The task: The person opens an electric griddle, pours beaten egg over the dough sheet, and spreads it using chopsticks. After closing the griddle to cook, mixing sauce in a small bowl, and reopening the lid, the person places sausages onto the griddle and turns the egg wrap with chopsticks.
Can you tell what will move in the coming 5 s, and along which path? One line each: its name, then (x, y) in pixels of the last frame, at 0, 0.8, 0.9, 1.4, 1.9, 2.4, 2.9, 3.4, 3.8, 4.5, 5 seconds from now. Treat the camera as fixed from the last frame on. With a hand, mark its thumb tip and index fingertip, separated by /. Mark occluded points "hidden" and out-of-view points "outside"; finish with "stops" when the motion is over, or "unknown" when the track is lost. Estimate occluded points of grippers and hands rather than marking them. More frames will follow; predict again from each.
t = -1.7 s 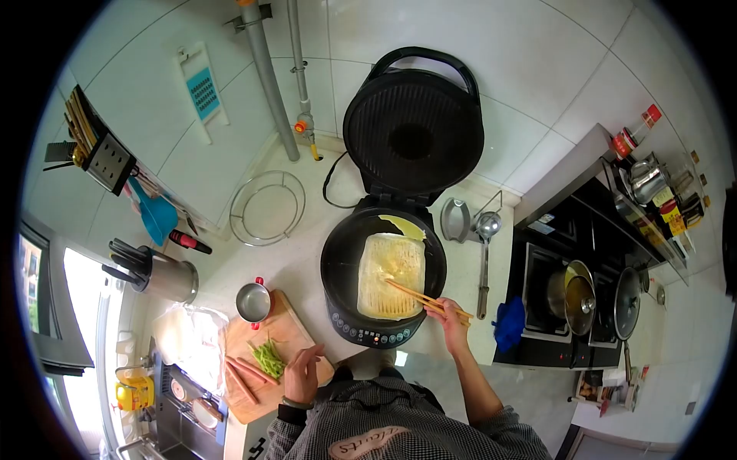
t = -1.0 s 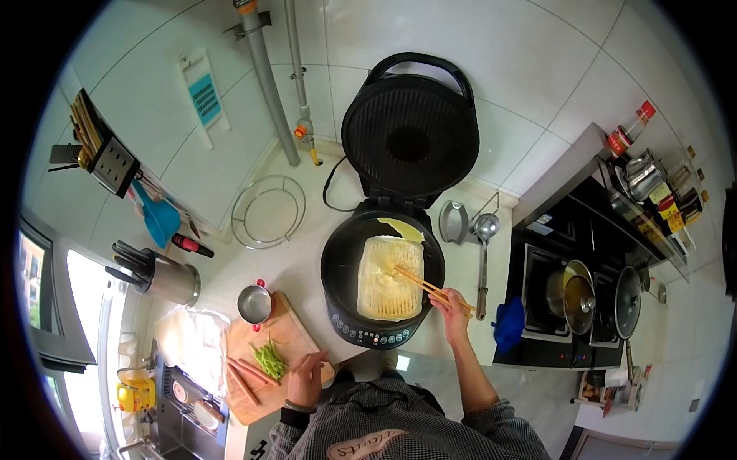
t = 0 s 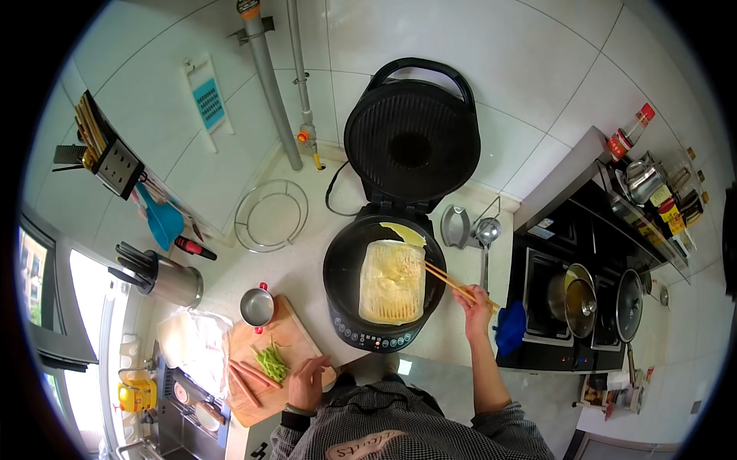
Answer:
pair of wooden chopsticks: (463, 287) (431, 263) (430, 258) (425, 291) (467, 290) (440, 256) (436, 249) (435, 245) (422, 260) (442, 299) (450, 300)
right hand: (478, 288)/(470, 288) (458, 260)/(448, 264) (459, 256)/(449, 258) (447, 280)/(436, 287) (484, 282)/(476, 286) (463, 248)/(455, 252) (458, 237)/(450, 243) (453, 235)/(444, 240) (442, 256)/(433, 257) (461, 296)/(451, 300) (469, 297)/(458, 299)

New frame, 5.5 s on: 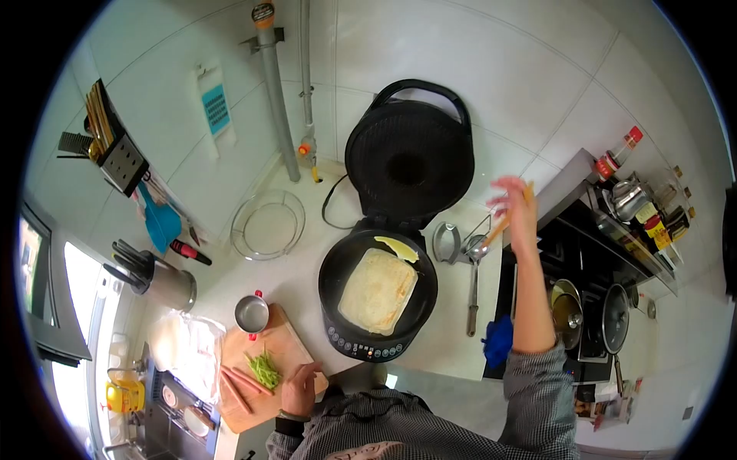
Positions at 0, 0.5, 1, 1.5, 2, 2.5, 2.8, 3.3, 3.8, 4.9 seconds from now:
pair of wooden chopsticks: (506, 219) (479, 165) (492, 167) (501, 179) (500, 177) (501, 175) (502, 175) (500, 174) (494, 173) (487, 141)
pink sausage strip: (253, 381) (253, 381) (253, 381) (253, 381) (253, 381) (253, 381) (253, 381) (256, 381) (256, 383) (343, 260)
pink sausage strip: (241, 379) (241, 379) (241, 379) (241, 379) (241, 379) (241, 379) (241, 379) (241, 377) (240, 379) (348, 237)
left hand: (311, 374)/(319, 366) (277, 400)/(281, 389) (270, 390)/(264, 383) (237, 392)/(232, 394) (232, 381)/(230, 379) (231, 383)/(228, 384) (237, 377)/(231, 380) (244, 373)/(232, 372) (241, 373)/(237, 378) (347, 248)/(348, 243)
right hand: (514, 182)/(501, 181) (466, 118)/(465, 127) (470, 130)/(477, 135) (474, 137)/(481, 146) (474, 133)/(482, 144) (475, 133)/(482, 137) (476, 133)/(483, 132) (476, 132)/(481, 135) (472, 132)/(478, 142) (476, 132)/(480, 134)

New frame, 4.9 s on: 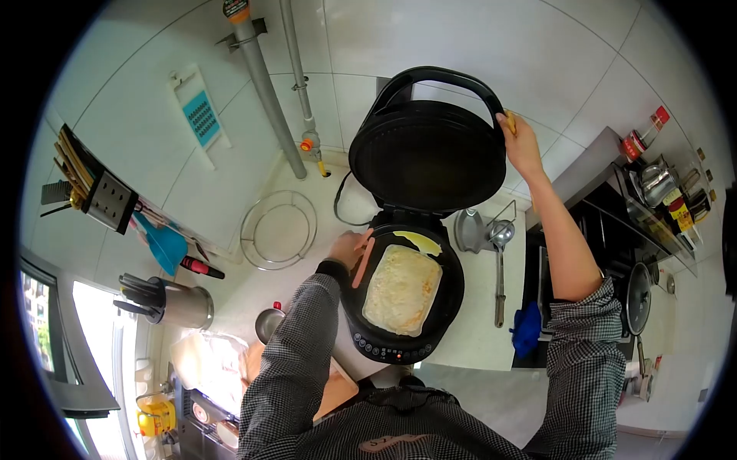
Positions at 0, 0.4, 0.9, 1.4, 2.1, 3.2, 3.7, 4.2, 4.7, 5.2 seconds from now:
pair of wooden chopsticks: (511, 124) (510, 124) (512, 148) (507, 331) (485, 366) (504, 349) (502, 351) (502, 352) (472, 362) (353, 352)
pink and black griddle lid: (427, 156) (426, 157) (424, 167) (407, 266) (404, 282) stops
pink sausage strip: (365, 238) (367, 266) (373, 271) hidden hidden hidden hidden hidden hidden hidden
left hand: (366, 250)/(365, 243) (372, 264)/(367, 252) (350, 271)/(349, 261) (296, 358)/(297, 349) (335, 376)/(331, 368) (323, 386)/(336, 390) (311, 385)/(314, 377) (308, 384)/(311, 377) (378, 395)/(381, 392) (341, 410)/(344, 412)
right hand: (499, 115)/(503, 116) (498, 115)/(502, 119) (501, 138)/(505, 137) (463, 335)/(461, 321) (452, 366)/(451, 349) (504, 354)/(508, 348) (500, 356)/(506, 349) (500, 357)/(505, 350) (425, 383)/(437, 382) (336, 399)/(337, 395)

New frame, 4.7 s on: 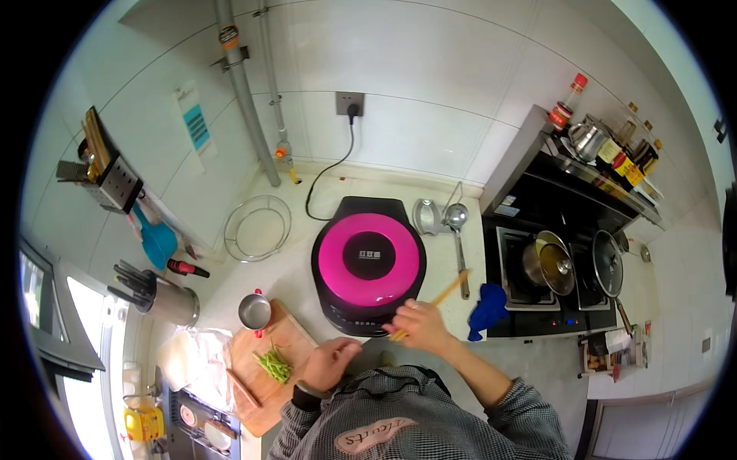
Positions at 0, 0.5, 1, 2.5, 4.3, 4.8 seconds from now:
pair of wooden chopsticks: (432, 305) (325, 307) (251, 312) hidden hidden hidden
steel sauce bowl: hidden hidden hidden (646, 255) (646, 255) (649, 271)
left hand: (349, 342)/(352, 343) (317, 364)/(320, 370) (249, 349)/(257, 359) (509, 410)/(509, 400) (654, 279)/(651, 278) unknown
right hand: (393, 331)/(403, 328) (313, 358)/(313, 353) (312, 338)/(292, 330) (506, 435)/(505, 431) (629, 383)/(624, 384) unknown

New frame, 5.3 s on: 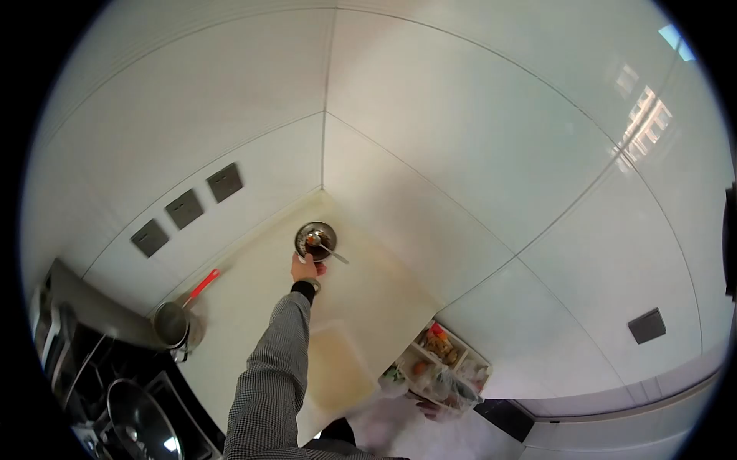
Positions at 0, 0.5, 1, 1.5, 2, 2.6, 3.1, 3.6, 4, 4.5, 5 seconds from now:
steel sauce bowl: (301, 373) outside hidden hidden hidden hidden hidden hidden hidden hidden hidden
small metal spoon: (321, 335) outside hidden hidden hidden hidden hidden hidden hidden hidden hidden

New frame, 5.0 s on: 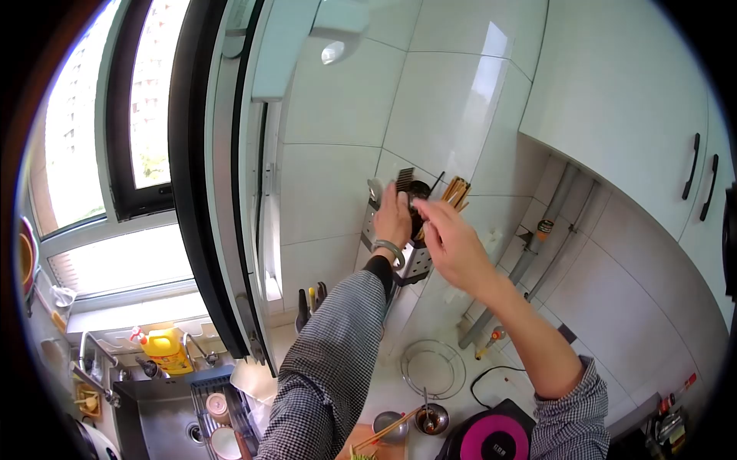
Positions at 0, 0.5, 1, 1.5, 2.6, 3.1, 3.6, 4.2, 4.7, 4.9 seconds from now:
orange silicone basting brush: hidden hidden hidden hidden (460, 436) outside outside outside outside outside
left hand: (401, 195)/(391, 183) (391, 202)/(390, 189) (380, 192)/(390, 177) (394, 192)/(391, 188) (468, 433)/(462, 435) (417, 439)/(421, 442) outside (304, 443)/(304, 442) outside outside
right hand: (428, 230)/(420, 212) (417, 192)/(414, 189) (422, 196)/(419, 191) (421, 196)/(417, 193) (470, 453)/(453, 459) outside outside outside outside outside

